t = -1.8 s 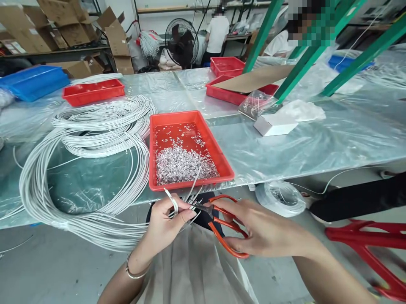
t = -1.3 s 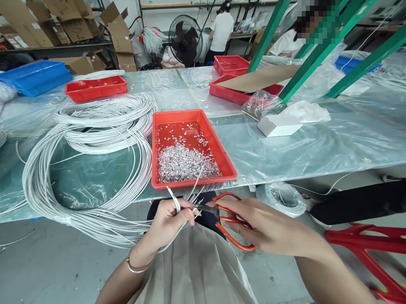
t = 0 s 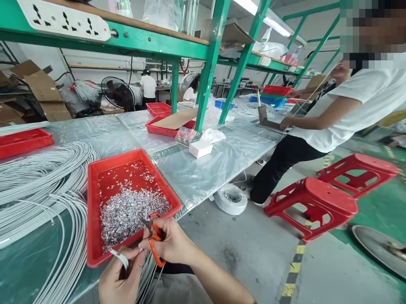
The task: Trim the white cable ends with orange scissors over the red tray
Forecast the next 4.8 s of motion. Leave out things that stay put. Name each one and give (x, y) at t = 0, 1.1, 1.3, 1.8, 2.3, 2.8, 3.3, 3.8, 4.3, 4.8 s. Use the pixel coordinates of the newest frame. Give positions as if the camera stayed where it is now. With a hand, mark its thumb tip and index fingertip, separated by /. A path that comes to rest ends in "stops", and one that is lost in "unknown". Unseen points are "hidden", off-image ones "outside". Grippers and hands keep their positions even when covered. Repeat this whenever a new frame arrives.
orange-handled scissors: (154, 237) (149, 232) (150, 233) (151, 237) (149, 248) (152, 261) (152, 262) (151, 249) (137, 246) (143, 237)
coiled bundle of white cables: (57, 270) outside outside outside outside outside outside hidden hidden outside
left hand: (144, 255)/(141, 254) (131, 251)/(138, 261) (131, 250)/(137, 256) (129, 250)/(132, 251) (103, 261)/(111, 254) (119, 264)/(122, 264) (125, 263)/(121, 270) (111, 274)/(121, 285) (121, 266)/(125, 266) (122, 274)/(130, 282)
right hand: (135, 253)/(155, 244) (127, 253)/(135, 248) (125, 255)/(135, 245) (126, 255)/(137, 250) (153, 263)/(132, 242) (157, 279)/(141, 261) (155, 272)/(142, 261) (136, 273)/(133, 265) (113, 271)/(122, 268) (120, 244)/(126, 250)

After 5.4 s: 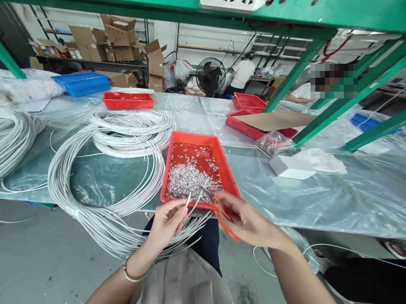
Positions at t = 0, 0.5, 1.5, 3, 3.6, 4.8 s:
orange-handled scissors: (219, 211) (218, 220) (215, 200) (218, 203) (216, 214) (238, 172)
coiled bundle of white cables: (89, 216) (89, 215) (90, 215) (93, 213) (91, 214) (101, 212)
left hand: (188, 207)/(193, 202) (194, 211)/(190, 211) (199, 212)/(196, 216) (202, 216)/(200, 220) (203, 227)/(203, 237) (166, 202)/(166, 190)
right hand: (217, 216)/(208, 195) (219, 226)/(206, 207) (201, 203)/(204, 212) (203, 205)/(199, 211) (195, 214)/(195, 218) (228, 172)/(236, 172)

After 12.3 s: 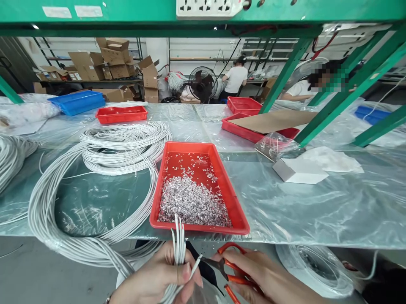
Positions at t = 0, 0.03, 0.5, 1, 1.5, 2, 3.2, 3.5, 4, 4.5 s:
orange-handled scissors: (227, 268) (227, 268) (218, 258) (216, 225) (215, 201) (220, 283) (212, 268) (217, 264) (232, 252) (235, 266)
coiled bundle of white cables: (73, 245) (71, 246) (68, 250) (65, 257) (64, 252) (59, 261) (53, 263) (58, 259) (62, 260) (53, 264)
left hand: (193, 266)/(198, 282) (191, 265)/(195, 279) (193, 263)/(194, 269) (194, 257)/(194, 261) (187, 245)/(196, 239) (183, 258)/(183, 253) (186, 266)/(192, 280) (191, 262)/(196, 273) (199, 253)/(198, 258) (184, 246)/(194, 243)

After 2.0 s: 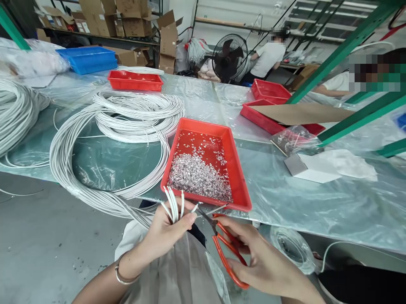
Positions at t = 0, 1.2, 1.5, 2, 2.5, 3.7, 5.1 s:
orange-handled scissors: (222, 238) (221, 225) (225, 223) (241, 216) (241, 227) (226, 221) (234, 210)
left hand: (196, 213)/(193, 212) (200, 219)/(199, 232) (204, 217)/(203, 228) (207, 214)/(203, 218) (199, 205)/(204, 205) (201, 218)/(199, 225) (207, 215)/(204, 221)
right hand: (228, 253)/(215, 224) (195, 219)/(201, 222) (200, 219)/(206, 222) (215, 203)/(218, 209) (236, 236)/(229, 204) (203, 223)/(206, 223) (207, 209)/(203, 214)

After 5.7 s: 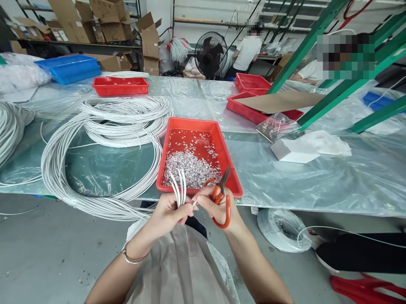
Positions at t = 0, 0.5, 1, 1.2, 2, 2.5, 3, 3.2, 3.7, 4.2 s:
orange-handled scissors: (221, 198) (223, 204) (221, 203) (214, 185) (228, 221) (224, 221) (230, 214) (226, 201) (213, 194) (223, 195)
left hand: (197, 205)/(194, 211) (196, 200)/(192, 204) (199, 211)/(196, 218) (201, 211)/(202, 217) (194, 198)/(193, 200) (198, 207)/(196, 208) (192, 208)/(195, 219) (200, 208)/(201, 217) (199, 209)/(193, 214) (200, 203)/(199, 207)
right hand: (194, 199)/(193, 205) (194, 202)/(194, 203) (195, 204)/(197, 208) (203, 181)/(202, 182) (219, 233)/(210, 199) (224, 227)/(210, 213) (214, 222)/(204, 212) (202, 204)/(203, 212) (200, 200)/(198, 212) (202, 192)/(203, 196)

